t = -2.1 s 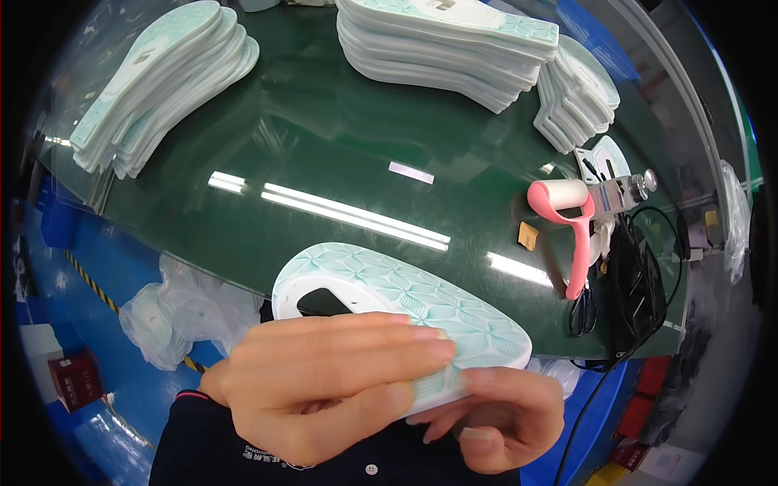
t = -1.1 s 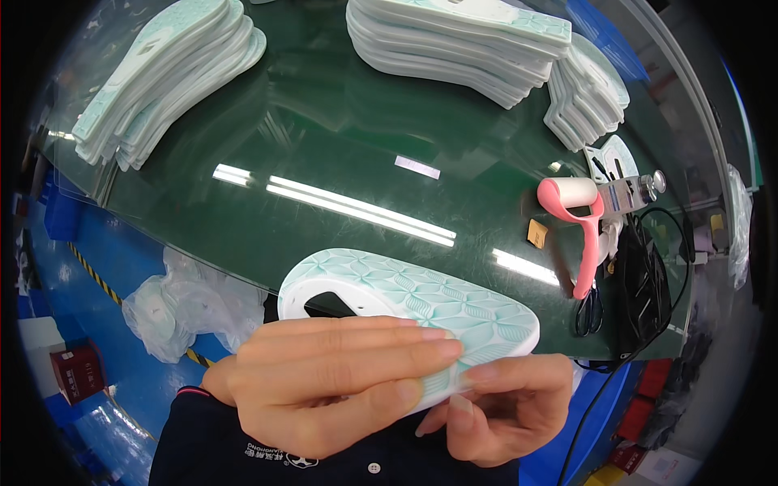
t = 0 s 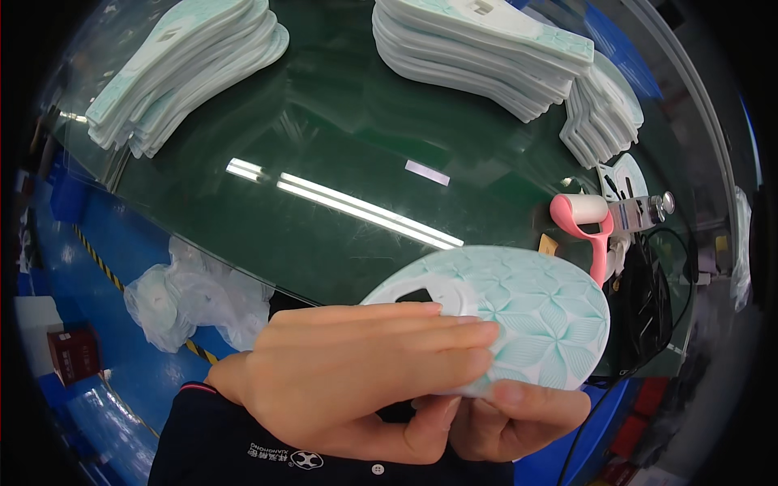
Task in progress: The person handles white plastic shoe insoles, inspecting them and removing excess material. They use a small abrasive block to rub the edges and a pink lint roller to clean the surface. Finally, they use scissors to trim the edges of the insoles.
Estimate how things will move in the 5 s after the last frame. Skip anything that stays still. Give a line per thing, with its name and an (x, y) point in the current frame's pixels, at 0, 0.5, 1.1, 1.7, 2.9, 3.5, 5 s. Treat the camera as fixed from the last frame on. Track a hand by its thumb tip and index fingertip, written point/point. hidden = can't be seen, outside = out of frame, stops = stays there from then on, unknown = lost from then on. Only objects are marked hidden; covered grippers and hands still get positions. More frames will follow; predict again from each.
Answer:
white insole with mint floral pattern: (486, 318) (487, 324) (492, 327) (473, 314) (475, 315) hidden (466, 350)
left hand: (425, 392)/(473, 341) (420, 396)/(481, 356) (423, 397)/(485, 352) (437, 410)/(480, 363) (448, 433)/(468, 371) (116, 225)/(123, 213) (434, 404)/(465, 371)
right hand: (473, 398)/(504, 375) (487, 411)/(519, 397) (485, 408)/(517, 396) (473, 398)/(510, 388) unknown

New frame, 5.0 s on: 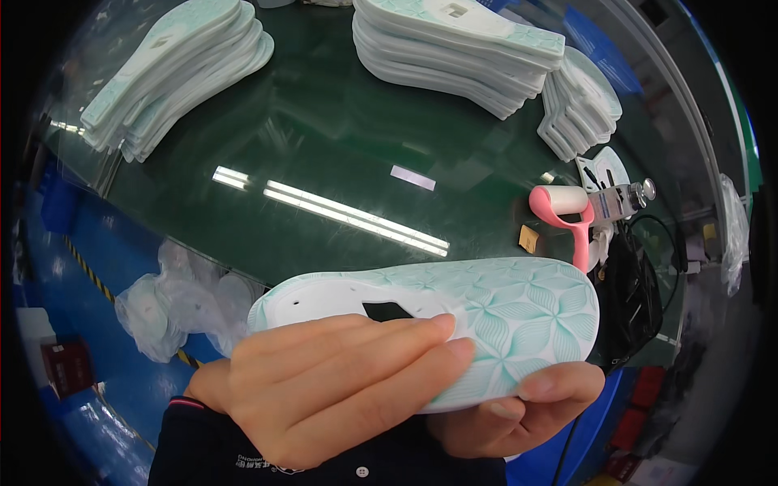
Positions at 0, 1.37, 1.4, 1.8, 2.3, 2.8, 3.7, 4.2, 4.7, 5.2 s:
white insole with mint floral pattern: (444, 322) (420, 284) (420, 285) (437, 299) (436, 299) (432, 300) (503, 319) (511, 297) (465, 266) (418, 237)
left hand: (416, 378)/(443, 341) (349, 256)/(386, 217) (351, 269)/(387, 209) (404, 376)/(386, 254) (373, 343)/(377, 329) (416, 333)/(424, 301) (373, 351)/(383, 311) (371, 363)/(373, 322) (396, 365)/(403, 288) (361, 298)/(369, 273)

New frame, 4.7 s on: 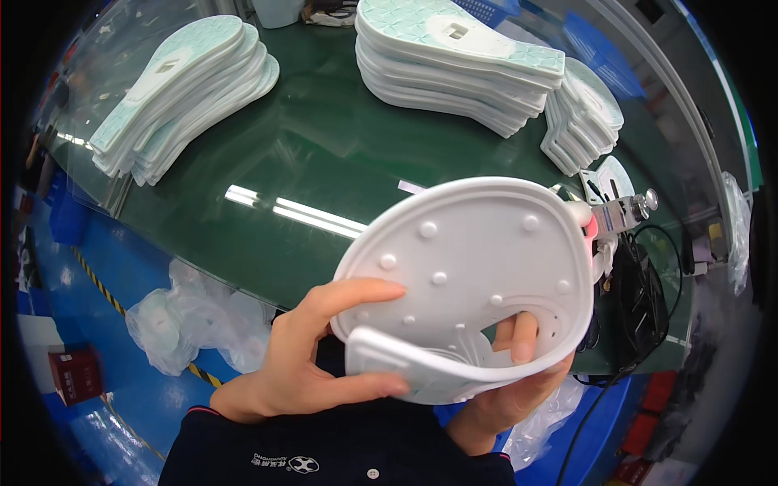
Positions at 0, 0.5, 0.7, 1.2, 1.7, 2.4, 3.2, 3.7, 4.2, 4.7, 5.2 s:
white insole with mint floral pattern: (468, 292) (425, 263) (454, 275) (476, 303) (494, 301) (500, 319) (482, 314) (501, 328) (493, 319) (494, 318) (486, 328)
small tan abrasive block: (534, 254) (534, 254) (532, 261) (524, 293) (484, 394) (412, 410) (470, 401) (430, 413) (467, 382) hidden hidden
left hand: (406, 384)/(411, 315) (372, 322)/(379, 299) (392, 351)/(405, 323) (409, 378)/(435, 347) (413, 379)/(449, 350) (416, 388)/(462, 354) (418, 394)/(446, 364) (425, 396)/(448, 358) (413, 386)/(449, 356) (414, 388)/(449, 357) (403, 406)/(439, 373)
right hand: (552, 360)/(552, 274) (541, 265)/(552, 253) (532, 263)/(543, 260) (556, 269)/(568, 261) (483, 394)/(527, 391) (434, 392)/(471, 410) (462, 404)/(512, 407) (435, 405)/(476, 417) (439, 395)/(488, 402) (450, 388)/(490, 404) (494, 425)/(534, 431)

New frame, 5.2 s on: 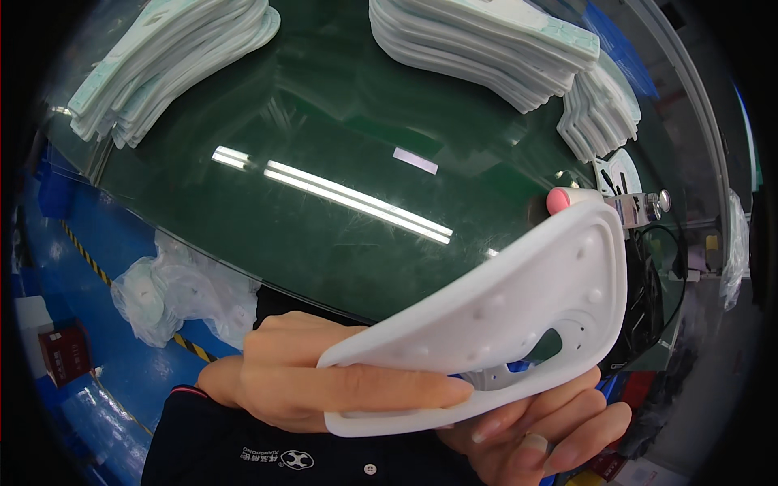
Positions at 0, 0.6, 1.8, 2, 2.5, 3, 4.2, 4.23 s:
white insole with mint floral pattern: (511, 328) (518, 336) (486, 301) (471, 296) (446, 280) (451, 261) (464, 306) (466, 304)
pink lint roller: (566, 202) (566, 202) (566, 202) (566, 202) (594, 225) (621, 407) (602, 218) (601, 218)
left hand: (408, 411)/(457, 380) (418, 411)/(464, 381) (405, 383)/(438, 354) (398, 379)/(426, 350) (389, 377)/(406, 345) (391, 340)/(412, 304) (368, 390)/(396, 360) (372, 387)/(398, 357)
right hand: (512, 437)/(553, 444) (449, 414)/(493, 438) (606, 348)/(619, 347) (579, 270)/(598, 255) (588, 246)/(601, 234) (624, 358)/(650, 332) (599, 261)/(618, 243) (603, 262)/(624, 243)

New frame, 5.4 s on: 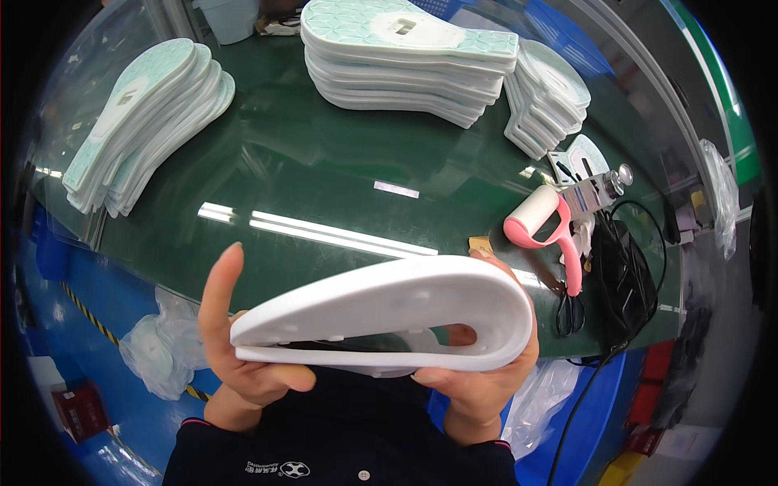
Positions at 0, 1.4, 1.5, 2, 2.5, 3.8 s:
white insole with mint floral pattern: (395, 313) (370, 345) (363, 347) (362, 348) (382, 332) (356, 309)
pink lint roller: (546, 234) (546, 234) (546, 234) (546, 234) (546, 234) (539, 256)
left hand: (314, 386)/(200, 251) (351, 336)/(357, 292) (351, 331)/(357, 286) (350, 329)/(356, 285) (382, 354)/(390, 315) (345, 332)/(348, 296)
right hand: (402, 378)/(483, 254) (404, 394)/(396, 351) (416, 396)/(398, 361) (402, 398)/(408, 375) (430, 368)/(421, 342) (564, 280)/(578, 254)

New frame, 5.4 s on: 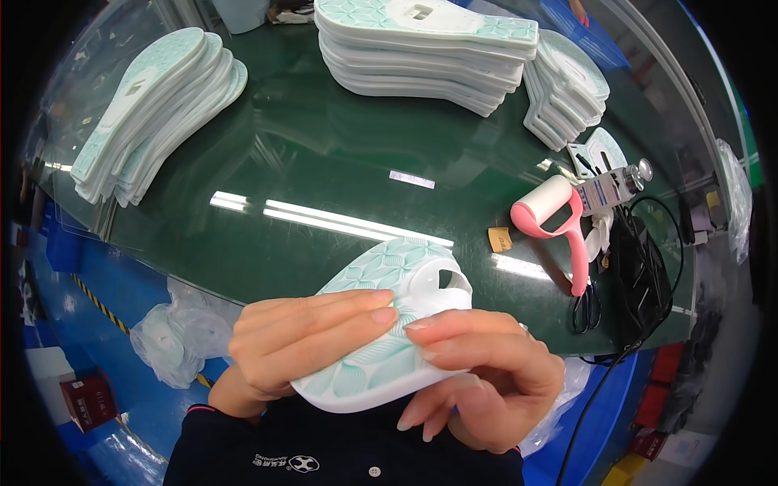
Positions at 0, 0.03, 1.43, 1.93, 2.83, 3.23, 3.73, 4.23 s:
white insole with mint floral pattern: (389, 322) (388, 321) (363, 290) (374, 308) (386, 300) (394, 298) (400, 300) (381, 310)
small tan abrasive block: (500, 239) (500, 239) (503, 240) (491, 417) (468, 388) (480, 379) (479, 376) (454, 414)
left hand: (370, 347)/(383, 310) (368, 346)/(383, 310) (349, 334)/(348, 316) (338, 353)/(359, 333) (330, 368)/(363, 347) (337, 360)/(368, 345) (350, 355)/(369, 343) (377, 375)/(384, 355)
right hand: (467, 376)/(429, 348) (460, 374)/(428, 347) (502, 248)/(520, 242) (475, 398)/(520, 382) (411, 366)/(455, 367) (419, 356)/(466, 356) (426, 348)/(468, 353) (432, 393)/(492, 392)

